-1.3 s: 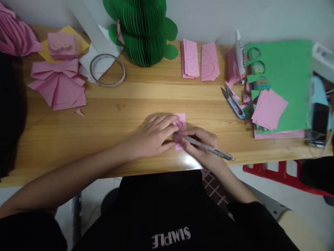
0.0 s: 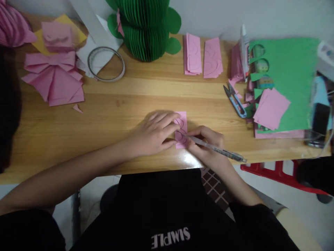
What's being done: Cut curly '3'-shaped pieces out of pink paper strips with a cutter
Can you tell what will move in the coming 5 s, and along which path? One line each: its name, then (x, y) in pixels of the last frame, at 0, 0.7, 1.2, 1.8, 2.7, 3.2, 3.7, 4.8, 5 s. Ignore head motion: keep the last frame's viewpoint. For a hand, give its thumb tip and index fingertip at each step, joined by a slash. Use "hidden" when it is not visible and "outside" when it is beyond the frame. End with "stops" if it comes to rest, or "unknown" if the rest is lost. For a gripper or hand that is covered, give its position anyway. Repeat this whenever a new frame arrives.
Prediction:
clear pen: (213, 147) (216, 152) (212, 151) (211, 151) (217, 148) (207, 146) (215, 150) (197, 169) (197, 170)
left hand: (176, 140)/(179, 130) (176, 140)/(179, 130) (177, 142)/(179, 130) (177, 142)/(179, 130) (176, 142)/(179, 130) (179, 143)/(179, 130) (177, 142)/(179, 130) (173, 133)/(176, 132) (169, 130)/(175, 131)
right hand: (186, 139)/(187, 140) (188, 143)/(188, 144) (184, 145)/(182, 145) (182, 145)/(181, 145) (188, 139)/(189, 140) (183, 137)/(182, 136) (187, 144)/(187, 146) (187, 148)/(181, 143) (186, 147)/(180, 142)

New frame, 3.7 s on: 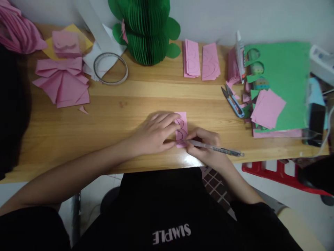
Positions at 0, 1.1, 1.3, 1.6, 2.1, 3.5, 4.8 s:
clear pen: (214, 148) (197, 167) (198, 168) (197, 167) (205, 159) (210, 156) (217, 149)
left hand: (178, 141)/(180, 130) (174, 132)/(176, 131) (170, 130)/(176, 131) (171, 139)/(180, 140) (174, 145)/(179, 142) stops
right hand: (187, 143)/(187, 144) (187, 147)/(181, 142) (186, 146)/(181, 141) (187, 146)/(182, 142) (190, 144)/(185, 138) (188, 138)/(187, 139) (189, 138)/(189, 139)

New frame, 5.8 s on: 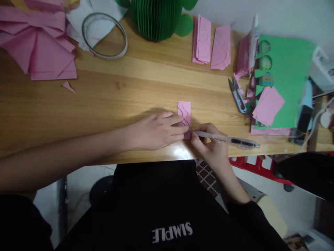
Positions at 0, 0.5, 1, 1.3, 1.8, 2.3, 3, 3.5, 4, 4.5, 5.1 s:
clear pen: (225, 139) (223, 141) (223, 140) (225, 138) (226, 137) (225, 142) (218, 146) (215, 148) (214, 150) (224, 153) (193, 166)
pink 3-shaped paper template: (184, 121) (184, 121) (184, 120) (184, 120) (184, 120) (184, 121) (184, 121) (184, 121) (184, 121) (184, 121) (175, 121)
left hand: (180, 135)/(180, 134) (179, 135)/(180, 134) (179, 135)/(179, 135) (180, 135)/(180, 134) (179, 136)/(181, 134) (181, 136)/(181, 133) (178, 137)/(182, 133) (179, 138)/(181, 133) (179, 138)/(182, 133) (178, 139)/(182, 135) (170, 141)/(175, 136)
right hand: (192, 133)/(193, 134) (191, 135)/(190, 137) (190, 137)/(189, 137) (192, 134)/(192, 136) (193, 130)/(193, 130) (192, 135)/(191, 136) (186, 139)/(186, 138) (183, 140)/(182, 138) (183, 140)/(182, 140) (194, 138)/(194, 139) (187, 150)/(181, 146)

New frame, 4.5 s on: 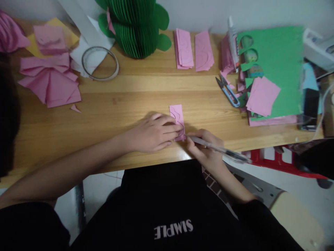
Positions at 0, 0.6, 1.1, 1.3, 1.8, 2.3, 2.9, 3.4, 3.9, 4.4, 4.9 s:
clear pen: (218, 149) (193, 165) (197, 180) (201, 184) (228, 63) (191, 83) (198, 75) (187, 62) (188, 61) (190, 63) (200, 61)
pink 3-shaped paper template: (178, 123) (169, 125) (152, 138) (151, 139) (151, 139) (151, 138) stops
pink paper strip with traced outline: (177, 122) (174, 119) (176, 138) (179, 140) (220, 3) (197, 51) (199, 49) (197, 47) (195, 48) (196, 48) (197, 54)
left hand: (174, 141)/(178, 136) (166, 143)/(171, 138) (150, 155)/(157, 146) (144, 156)/(149, 148) (143, 142)/(150, 134) (143, 140)/(150, 133) (139, 138)/(147, 131) stops
right hand: (189, 138)/(188, 139) (185, 151)/(179, 147) (192, 167)/(184, 165) (197, 171)/(190, 172) (245, 21)/(221, 11) (193, 66)/(181, 65) (198, 63)/(194, 56) (184, 59)/(191, 49) (185, 58)/(194, 48) (193, 59)/(196, 50) (210, 59)/(210, 49)

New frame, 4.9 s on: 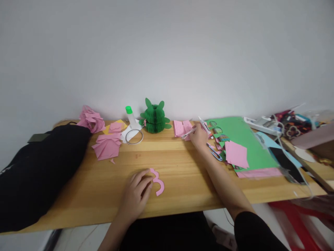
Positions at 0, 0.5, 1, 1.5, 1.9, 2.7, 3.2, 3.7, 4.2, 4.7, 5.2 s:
clear pen: (188, 132) (237, 159) (249, 166) (193, 217) (210, 152) (219, 143) (230, 141) (225, 137) (225, 133) (229, 136) (229, 136)
pink square paper sheet: (236, 154) (232, 151) (238, 154) (169, 165) (177, 125) (178, 125) (175, 136) (172, 142) stops
left hand: (148, 183)/(154, 180) (149, 183)/(154, 179) (146, 184)/(151, 181) (173, 167)/(171, 163) (163, 129)/(170, 111) (176, 124)/(186, 115) (180, 123)/(184, 120) (175, 124)/(178, 130) (177, 123)/(181, 129) (176, 126)/(181, 128) (178, 126)/(180, 129)
right hand: (193, 132)/(192, 127) (231, 154)/(232, 147) (254, 153)/(249, 152) (172, 190)/(170, 184) (183, 120)/(184, 121) (183, 118)/(188, 108) (185, 114)/(186, 124) (179, 122)/(182, 127) (181, 121)/(185, 126) (184, 126)/(187, 128) (181, 128)/(184, 129)

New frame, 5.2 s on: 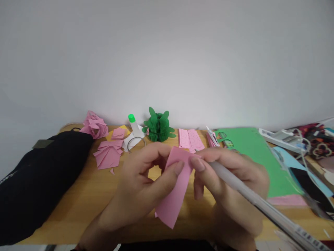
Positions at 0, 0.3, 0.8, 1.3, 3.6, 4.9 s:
clear pen: (256, 199) (247, 202) (231, 201) (245, 202) (264, 208) (248, 199)
pink square paper sheet: (174, 187) (176, 190) (173, 187) (172, 175) (182, 168) (169, 168)
left hand: (182, 160)/(184, 165) (178, 156)/(177, 161) (173, 150)/(172, 155) (187, 159)/(183, 163) (174, 157)/(168, 164) (179, 155)/(174, 159)
right hand: (186, 165)/(190, 167) (182, 166)/(184, 169) (185, 164)/(184, 175) (190, 155)/(188, 166) (210, 163)/(209, 179) (191, 155)/(192, 165)

